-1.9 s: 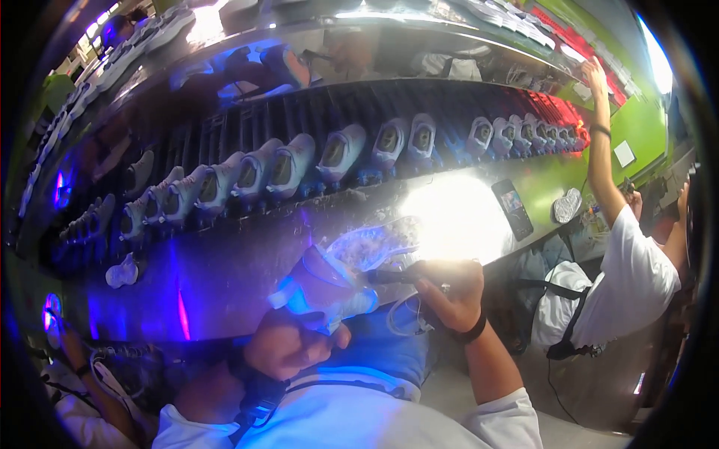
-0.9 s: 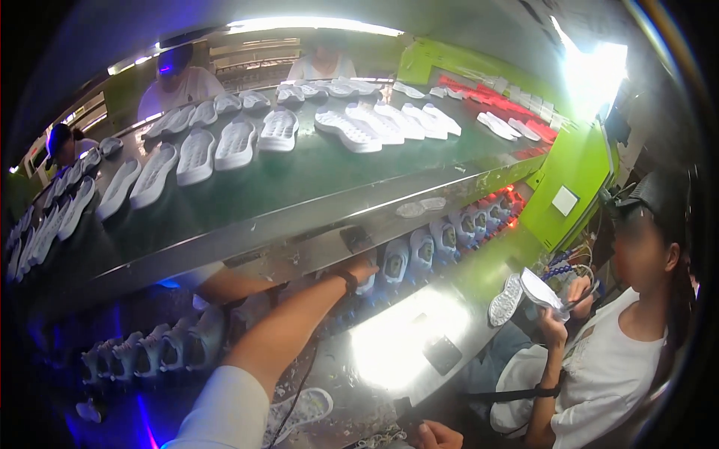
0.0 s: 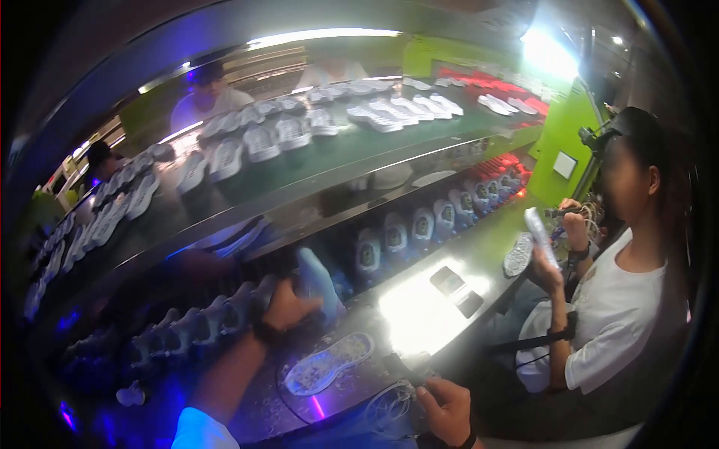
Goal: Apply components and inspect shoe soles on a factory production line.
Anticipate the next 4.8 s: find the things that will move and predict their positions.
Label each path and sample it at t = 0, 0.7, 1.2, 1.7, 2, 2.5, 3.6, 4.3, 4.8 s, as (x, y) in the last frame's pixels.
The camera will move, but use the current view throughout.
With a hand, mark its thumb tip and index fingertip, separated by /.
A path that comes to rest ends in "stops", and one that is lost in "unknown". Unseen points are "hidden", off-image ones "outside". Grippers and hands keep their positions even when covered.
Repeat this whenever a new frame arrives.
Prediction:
black-handled applicator brush: (404, 376) (275, 384) (272, 403) (266, 399) (266, 420) (270, 426) (263, 425) (258, 434) (257, 434)
white shoe upper on last: (318, 283) (242, 426) (241, 423) (236, 418) (233, 412) (234, 406) (240, 420) (241, 431) (227, 428)
left hand: (324, 300)/(313, 282) (238, 443)/(233, 420) (237, 434)/(228, 415) (234, 432)/(225, 413) (238, 425)/(219, 405) (227, 415)/(218, 392) (232, 433)/(225, 407) outside/(236, 433) (214, 442)/(211, 401)
right hand: (423, 387)/(421, 386) (294, 405)/(297, 393) (288, 420)/(291, 409) (286, 417)/(286, 405) (284, 434)/(286, 425) (286, 441)/(288, 430) (280, 437)/(278, 424) (273, 447)/(273, 434) (270, 446)/(266, 435)

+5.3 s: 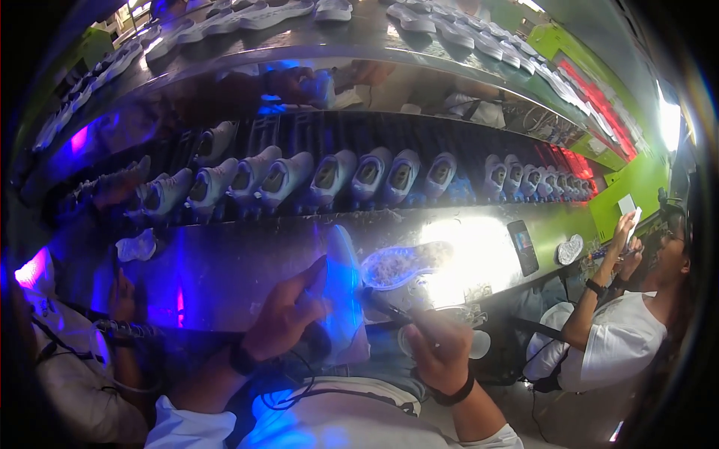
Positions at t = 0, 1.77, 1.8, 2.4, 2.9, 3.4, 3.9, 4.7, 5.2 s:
black-handled applicator brush: (390, 309) (387, 305) (386, 305) (379, 293) (376, 290) (377, 298) (397, 294) (475, 299) (457, 301)
white shoe upper on last: (340, 294) (314, 276) (313, 276) (312, 288) (308, 295) (306, 301) (343, 286) (472, 177) (440, 175)
white shoe upper on last: (440, 175) (440, 175) (440, 175) (440, 175) (440, 175) (440, 175) (440, 175) (417, 176) (401, 177)
left hand: (330, 305)/(336, 259) (296, 263)/(312, 265) (294, 260)/(311, 264) (285, 259)/(316, 281) (293, 291)/(323, 305) (295, 303)/(321, 323) (337, 302)/(356, 272) (479, 177)/(468, 160) (405, 186)/(387, 170)
right hand: (408, 326)/(411, 310) (412, 324)/(414, 305) (412, 323)/(414, 304) (417, 305)/(413, 281) (411, 302)/(405, 271) (403, 309)/(400, 281) (416, 312)/(417, 302) (476, 322)/(472, 313) (460, 326)/(457, 317)

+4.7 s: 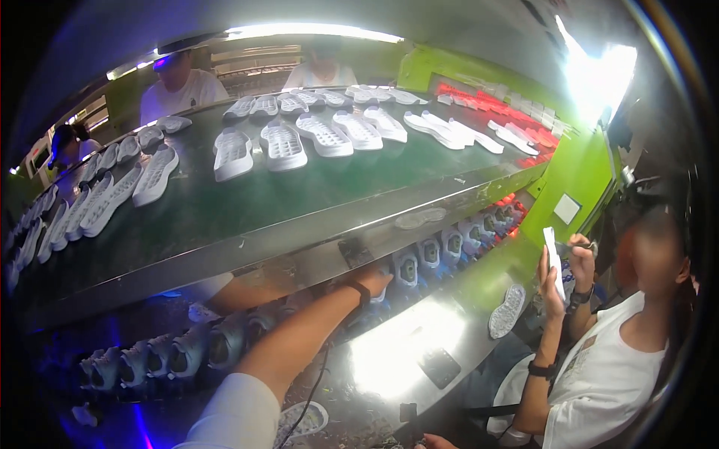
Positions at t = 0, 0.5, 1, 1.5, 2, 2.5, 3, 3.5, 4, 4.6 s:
black-handled applicator brush: (411, 423) (383, 443) outside outside outside outside outside outside outside outside
white shoe upper on last: (380, 281) (339, 301) stops
white shoe upper on last: (310, 314) (300, 316) (204, 442) outside outside outside outside outside outside outside
left hand: (389, 275)/(373, 259) (308, 322)/(288, 309) outside/(194, 424) outside outside outside outside outside outside outside
right hand: (418, 446)/(413, 435) outside outside outside outside outside outside outside outside outside

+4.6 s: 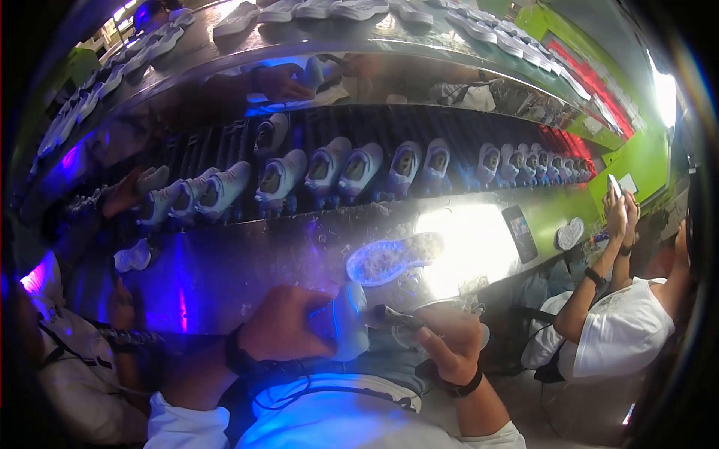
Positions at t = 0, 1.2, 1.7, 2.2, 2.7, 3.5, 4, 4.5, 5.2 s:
black-handled applicator brush: (399, 319) (381, 329) (364, 318) (365, 315) (364, 296) (352, 284) (352, 289) (376, 295) (487, 314)
white shoe upper on last: (346, 322) (328, 310) (309, 292) (296, 273) (296, 267) (293, 280) (288, 285) (302, 287) (469, 157)
left hand: (338, 350)/(346, 310) (310, 333)/(326, 296) (291, 295)/(298, 247) (273, 265)/(290, 259) (274, 255)/(291, 259) (262, 253)/(295, 268) (268, 285)/(299, 288) (282, 293)/(312, 290) (472, 164)/(459, 141)
right hand: (416, 334)/(414, 316) (398, 344)/(399, 329) (387, 335)/(388, 316) (390, 332)/(390, 316) (389, 317)/(391, 298) (395, 299)/(390, 274) (390, 299)/(382, 274) (406, 311)/(405, 291) (495, 321)/(486, 314)

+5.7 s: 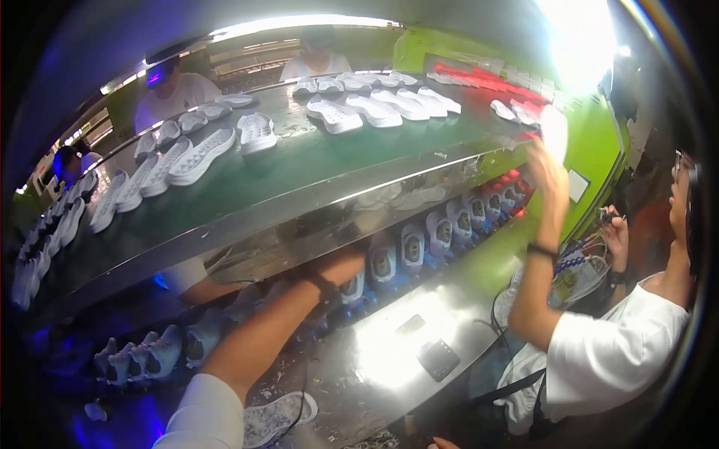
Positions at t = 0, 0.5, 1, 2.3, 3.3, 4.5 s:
black-handled applicator brush: (412, 432) outside outside outside outside outside
white shoe upper on last: (353, 283) (310, 300) outside outside outside outside
left hand: (366, 258)/(352, 240) (321, 298)/(303, 296) outside/(175, 427) outside outside outside
right hand: (433, 435)/(430, 428) outside outside outside outside outside

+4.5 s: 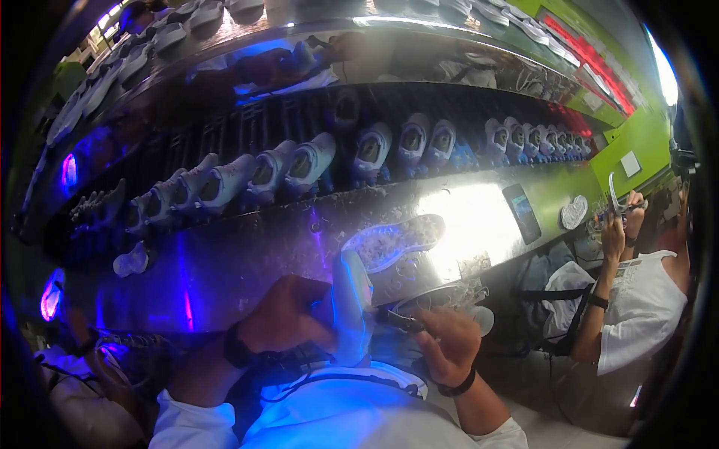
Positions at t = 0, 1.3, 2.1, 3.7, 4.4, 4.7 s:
black-handled applicator brush: (398, 320) (380, 319) (401, 284) (492, 292) (461, 297) (444, 300)
white shoe upper on last: (349, 310) (316, 276) (330, 276) (467, 145) (437, 141) hidden
white shoe upper on last: (442, 141) (442, 141) (442, 141) hidden (404, 140) (346, 161)
left hand: (331, 345)/(343, 320) (290, 282)/(308, 246) (293, 248)/(327, 270) (478, 150)/(466, 129) (414, 150)/(393, 140) (352, 185)/(349, 154)
right hand: (416, 336)/(413, 317) (405, 335)/(404, 318) (439, 296)/(437, 271) (506, 296)/(501, 289) (492, 316)/(489, 310) (453, 324)/(452, 315)

